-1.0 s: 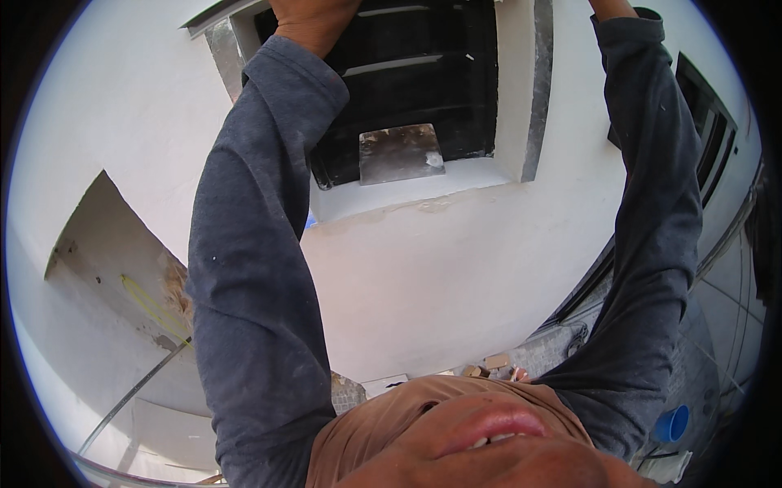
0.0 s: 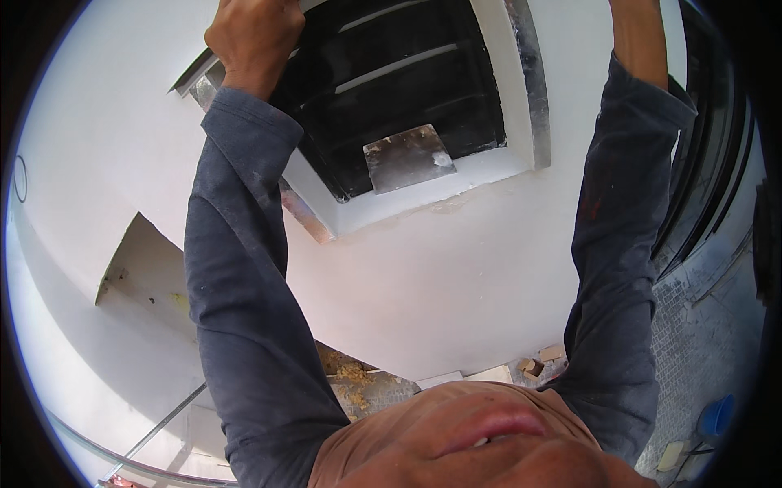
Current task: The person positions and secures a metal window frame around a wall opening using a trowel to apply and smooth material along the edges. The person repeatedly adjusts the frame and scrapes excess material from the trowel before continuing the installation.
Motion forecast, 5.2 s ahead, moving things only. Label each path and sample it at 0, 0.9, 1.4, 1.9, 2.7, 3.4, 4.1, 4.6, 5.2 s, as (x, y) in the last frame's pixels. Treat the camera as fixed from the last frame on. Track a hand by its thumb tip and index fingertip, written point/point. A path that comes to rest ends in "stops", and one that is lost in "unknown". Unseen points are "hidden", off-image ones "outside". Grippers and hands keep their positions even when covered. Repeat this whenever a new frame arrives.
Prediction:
plaster-stained square metal scraper: hidden (406, 28) (403, 20) (407, 16) (407, 16) (404, 23) (394, 21) (368, 19) (341, 22)

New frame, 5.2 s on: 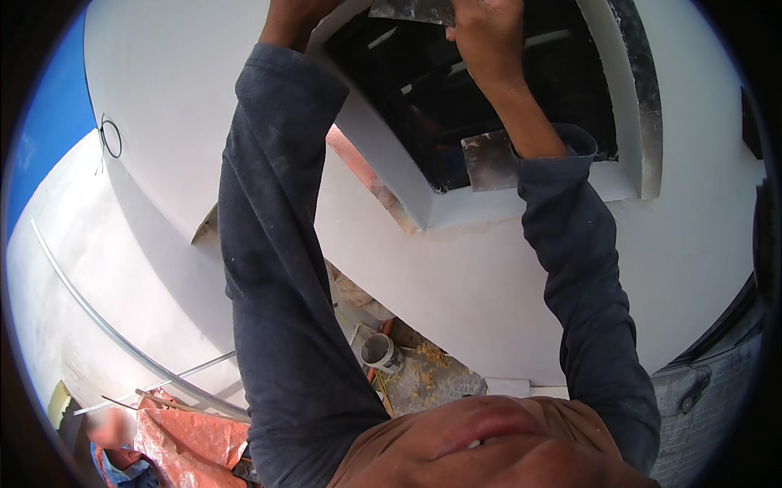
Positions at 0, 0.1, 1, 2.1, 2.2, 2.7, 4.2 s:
plaster-stained square metal scraper: (414, 7) (412, 7) (431, 12) (413, 39) (405, 40) (351, 47) (531, 10)
left hand: outside outside (311, 13)/(291, 26) (313, 12)/(292, 30) (314, 11)/(293, 29) (296, 27)/(282, 37) (177, 97)/(184, 95)
right hand: outside outside outside outside (418, 5)/outside outside (551, 36)/(548, 33)

